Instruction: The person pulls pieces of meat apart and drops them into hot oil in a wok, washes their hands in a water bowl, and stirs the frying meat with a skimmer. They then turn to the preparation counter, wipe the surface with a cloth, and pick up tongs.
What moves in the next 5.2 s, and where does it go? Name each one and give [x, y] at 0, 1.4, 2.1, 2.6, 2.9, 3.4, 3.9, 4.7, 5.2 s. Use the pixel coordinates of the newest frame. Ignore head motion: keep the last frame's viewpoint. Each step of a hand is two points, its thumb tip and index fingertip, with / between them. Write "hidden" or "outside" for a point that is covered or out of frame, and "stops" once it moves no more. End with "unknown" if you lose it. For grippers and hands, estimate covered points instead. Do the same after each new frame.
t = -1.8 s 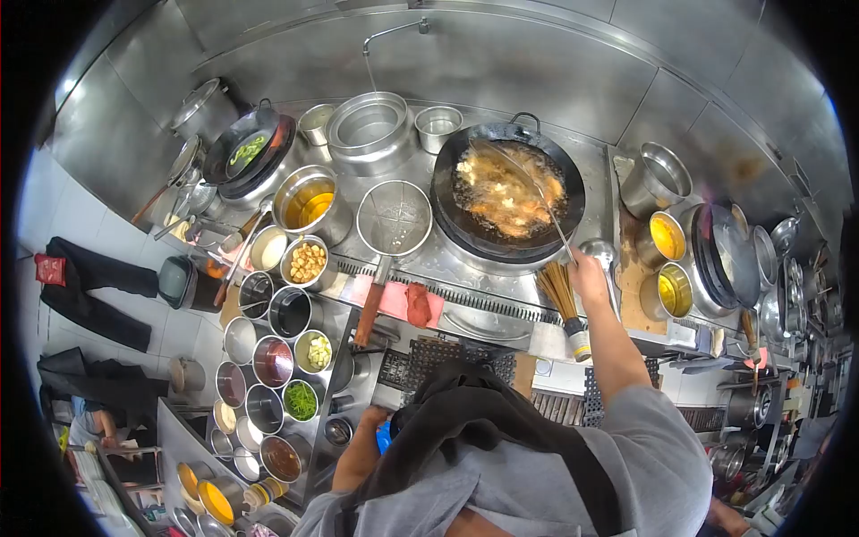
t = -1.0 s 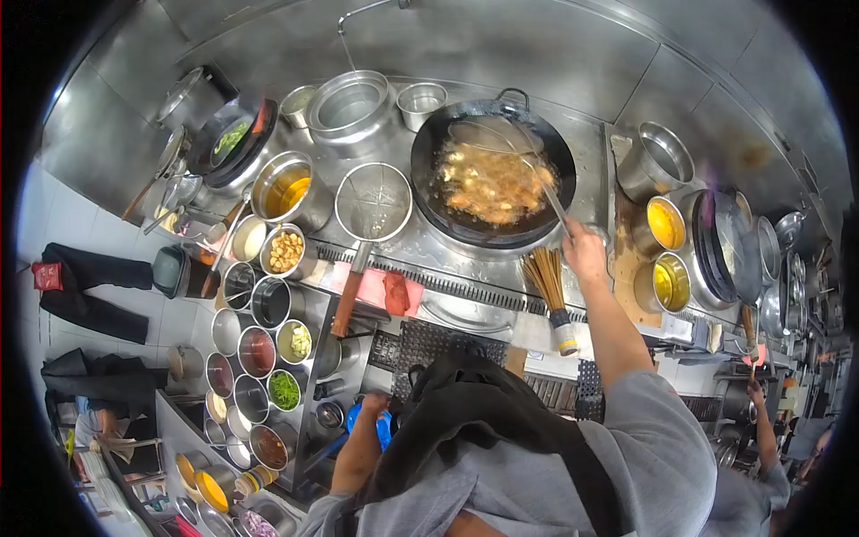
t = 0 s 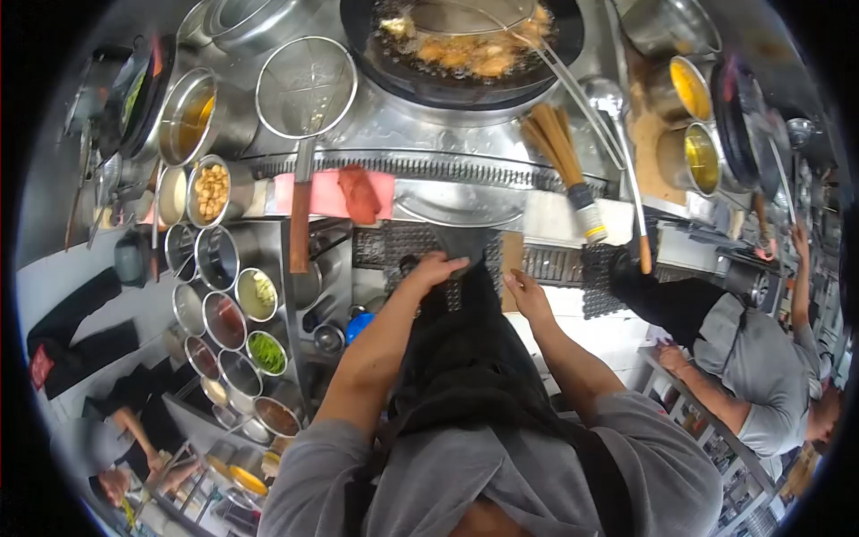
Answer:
mesh strainer with wooden handle: [306, 89] [306, 89] [306, 89] [306, 89] [306, 89] [300, 91] [299, 106] [269, 96] [268, 97]
long steel ladle with wooden grip: [603, 95] [603, 95] [603, 95] [603, 95] [603, 95] [603, 95] [603, 95] [310, 10] [263, 114]
dark grey rag: [463, 246] [464, 257] [456, 258] [447, 265] hidden hidden hidden hidden hidden
left hand: [467, 262]/[454, 263] [458, 260]/[464, 255] [455, 260]/[454, 264] [431, 267]/[433, 266] [317, 290]/[316, 284] [299, 243]/[301, 243] [297, 238]/[312, 242] [281, 262]/[279, 252] [279, 248]/[280, 239]
right hand: [505, 279]/[511, 275] [466, 292]/[468, 275] [466, 183]/[482, 162] [509, 193]/[514, 178] [587, 234]/[586, 222] [637, 236]/[642, 222] [632, 211]/[643, 202] [470, 247]/[475, 195] [359, 266]/[358, 249]

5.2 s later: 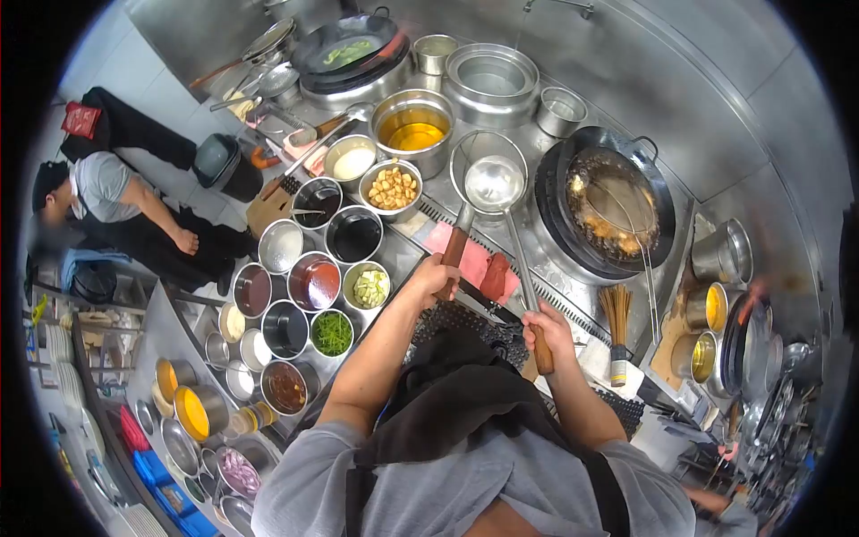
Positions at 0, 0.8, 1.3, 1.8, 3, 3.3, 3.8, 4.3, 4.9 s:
long steel ladle with wooden grip: [493, 183] [370, 256] [296, 488] outside [529, 89] [578, 72] [560, 62] [496, 78] [630, 80]
left hand: [460, 271]/[458, 266] [446, 420]/[444, 415] [451, 507]/[452, 503] [489, 515]/[493, 512] [392, 449]/[394, 449] [401, 405]/[402, 404] [396, 389]/[399, 388] [399, 406]/[401, 405] [388, 363]/[390, 364]
right hand: [530, 314]/[526, 306] [562, 357]/[534, 345] [436, 509]/[414, 498] outside [586, 267]/[590, 230] [624, 148]/[626, 137] [601, 123]/[604, 117] [513, 94]/[515, 95] [650, 102]/[651, 105]

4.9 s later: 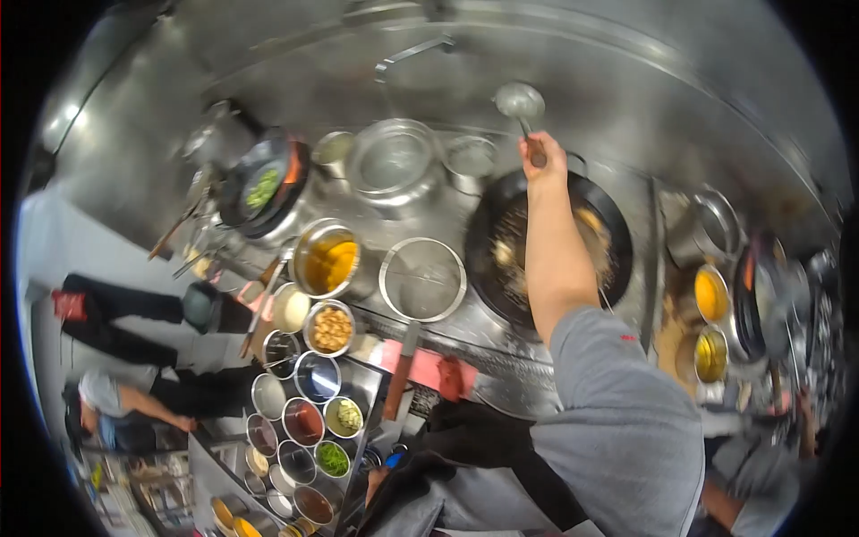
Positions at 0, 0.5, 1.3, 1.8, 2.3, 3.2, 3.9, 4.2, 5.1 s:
long steel ladle with wooden grip: [518, 102] [655, 230] [644, 327] [542, 147] [377, 158] [595, 133] [653, 244] [631, 331] hidden
left hand: [391, 466]/[393, 466] [396, 456]/[396, 453] [392, 493]/[388, 492] [410, 485]/[407, 484] [429, 513]/[427, 513] [403, 464]/[404, 462] [408, 460]/[409, 461] [411, 496]/[414, 495] outside
right hand: [533, 134]/[538, 136] [670, 298]/[676, 289] [646, 427]/[652, 421] [615, 286]/[619, 266] [410, 199]/[412, 197] [601, 178]/[601, 183] [669, 343]/[674, 329] [643, 428]/[652, 410] [415, 443]/[408, 439]

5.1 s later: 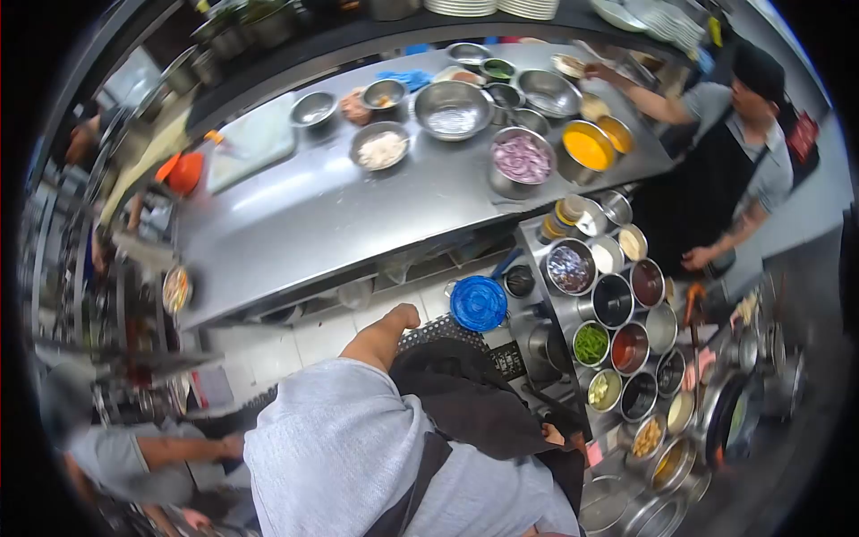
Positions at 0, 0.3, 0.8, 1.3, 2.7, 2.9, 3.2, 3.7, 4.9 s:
peach-colored wiping cloth: [354, 106] [354, 106] [354, 106] [354, 106] [271, 245] [290, 281] [245, 267] [234, 193] [249, 225]
left hand: [412, 322]/[410, 320] [392, 372]/[387, 371] [429, 311]/[426, 305] [380, 114]/[383, 111] [262, 198]/[260, 196] [267, 221]/[265, 218] [228, 259]/[231, 243] [206, 232]/[204, 224] [229, 277]/[225, 273]
right hand: [540, 430]/[546, 425] [541, 413]/[543, 407] [529, 410]/[532, 405] [511, 380]/[516, 375] [375, 249]/[375, 237] [324, 278]/[325, 265] [270, 211]/[280, 214] [207, 151]/[208, 144] [285, 232]/[288, 226]

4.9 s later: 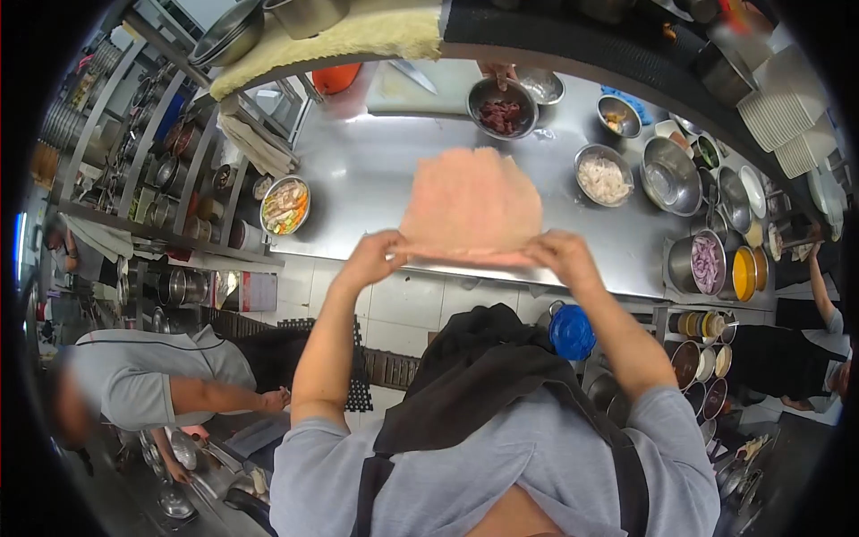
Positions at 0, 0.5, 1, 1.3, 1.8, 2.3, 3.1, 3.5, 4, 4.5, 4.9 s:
peach-colored wiping cloth: [471, 208] [491, 232] [542, 209] [606, 251] [602, 316] [657, 315] [675, 251] [612, 229] [535, 182] [495, 164] [523, 172]
left hand: [410, 255]/[403, 247] [436, 231]/[423, 216] [537, 221]/[540, 201] [588, 248]/[595, 228] [591, 302]/[597, 297] [648, 320]/[647, 306] [659, 269]/[669, 249] [592, 241]/[597, 215] [520, 198]/[514, 175] [506, 202]/[499, 176] [528, 198]/[528, 174]
right hand: [532, 254]/[534, 246] [546, 227]/[547, 217] [595, 433]/[595, 434] [602, 417]/[604, 416] [630, 429]/[630, 428] [610, 436]/[610, 436] [623, 423]/[623, 422] [632, 390]/[633, 388] [614, 209]/[606, 215] [551, 82]/[553, 88] [623, 105]/[619, 106]

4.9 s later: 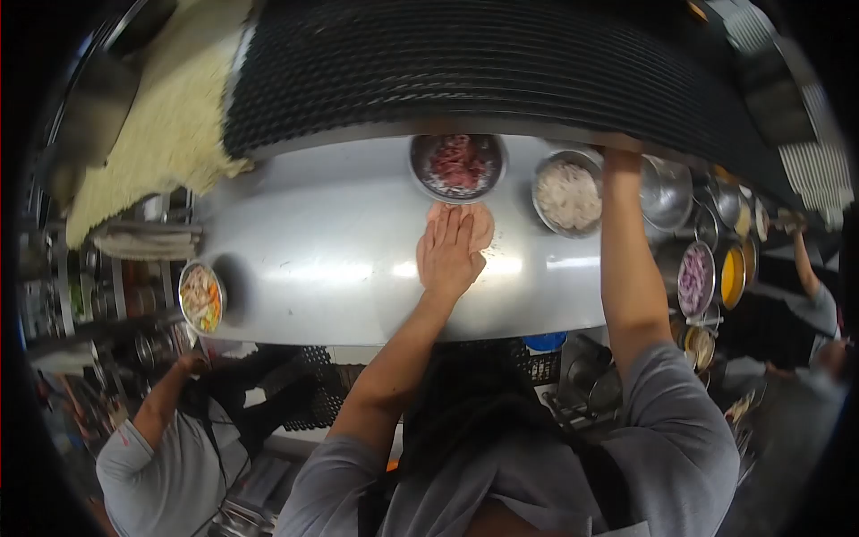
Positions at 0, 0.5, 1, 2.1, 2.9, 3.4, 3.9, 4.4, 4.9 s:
peach-colored wiping cloth: [459, 231] [550, 243] [596, 376] [513, 297] [459, 298] hidden hidden hidden hidden
small empty steel bowl: hidden [557, 371] [556, 368] [586, 372] [517, 255] hidden hidden hidden hidden
left hand: [471, 249]/[468, 217] [533, 244]/[552, 228] [565, 364]/[576, 347] [476, 303]/[476, 273] [562, 313]/[569, 298] [517, 380]/[519, 376] [516, 424]/[518, 421] [568, 452]/[566, 452] [584, 413]/[582, 411]
right hand: [608, 112]/[600, 111] [586, 389]/[586, 391] [582, 388]/[582, 387] [605, 403]/[603, 402] [565, 436]/[567, 436] outside outside outside outside

